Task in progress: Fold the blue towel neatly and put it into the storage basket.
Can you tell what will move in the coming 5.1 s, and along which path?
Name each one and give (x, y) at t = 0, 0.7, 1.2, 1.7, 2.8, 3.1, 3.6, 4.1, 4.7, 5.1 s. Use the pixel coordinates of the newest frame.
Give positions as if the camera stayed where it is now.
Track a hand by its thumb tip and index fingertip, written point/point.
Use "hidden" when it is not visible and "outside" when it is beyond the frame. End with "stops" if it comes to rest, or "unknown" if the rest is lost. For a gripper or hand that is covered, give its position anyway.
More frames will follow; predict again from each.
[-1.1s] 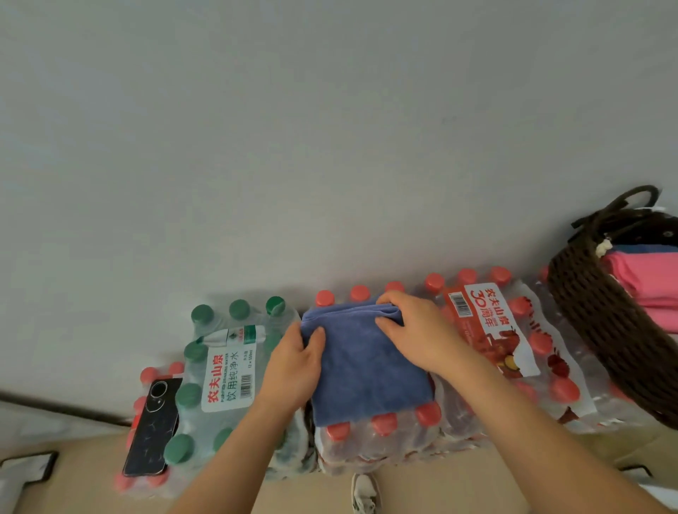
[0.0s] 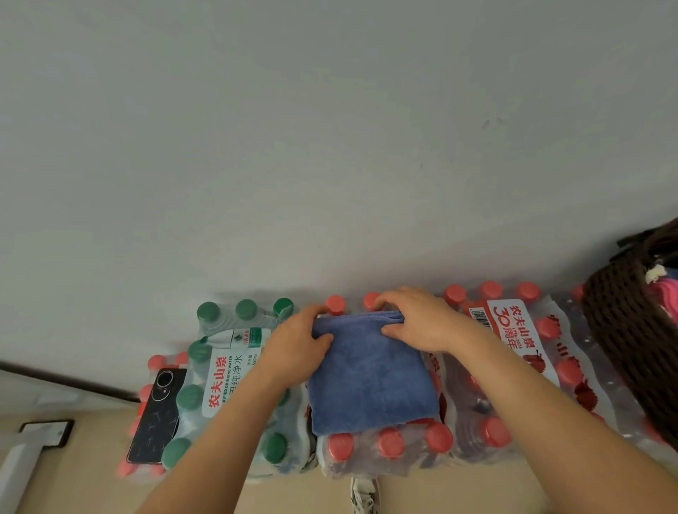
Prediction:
blue towel: (372, 372) (371, 272) (378, 376) (372, 378) (374, 369) (374, 369) (377, 362) (384, 361) (375, 370) (377, 375)
left hand: (326, 332)/(331, 305) (324, 285)/(334, 272) (351, 434)/(364, 401) (352, 434)/(372, 399) (338, 337)/(329, 347) (343, 342)/(337, 338) (344, 356)/(347, 341) (368, 387)/(362, 344) (357, 373)/(341, 333) (355, 383)/(339, 357)
right hand: (381, 326)/(370, 306) (415, 280)/(403, 265) (400, 431)/(390, 404) (370, 464)/(366, 377) (399, 345)/(402, 350) (395, 351)/(396, 343) (410, 358)/(402, 338) (402, 390)/(398, 346) (401, 364)/(407, 313) (400, 377)/(417, 343)

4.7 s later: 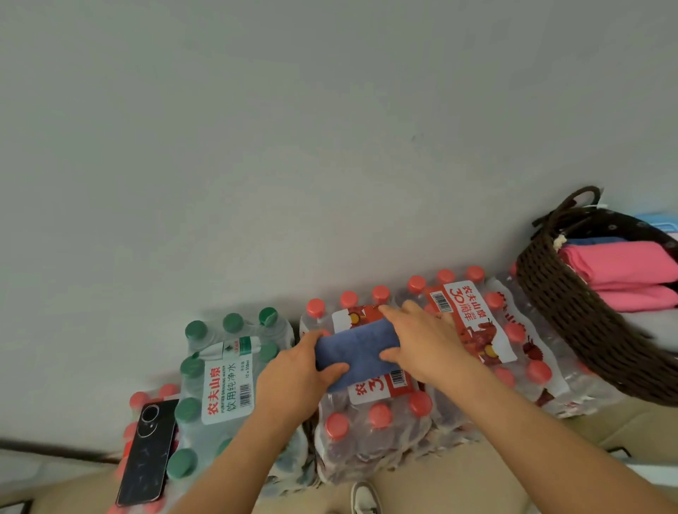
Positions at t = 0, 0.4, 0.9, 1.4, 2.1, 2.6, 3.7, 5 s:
blue towel: (358, 354) (360, 357) (449, 315) outside (664, 316) (667, 314) (653, 322) (672, 319)
folded pink towel: (620, 263) (620, 263) (620, 263) (620, 263) (638, 262) (594, 264) (624, 258) (638, 261)
left hand: (343, 358)/(324, 327) (343, 367)/(325, 346) (403, 306)/(379, 295) (675, 274)/(674, 259) (645, 243)/(626, 250) (610, 244)/(591, 247) (669, 303)/(626, 258) (666, 311)/(626, 289)
right hand: (379, 345)/(379, 301) (380, 356)/(390, 324) (494, 307)/(519, 290) outside outside/(675, 291) outside (661, 317)/(643, 259) outside/(667, 292)

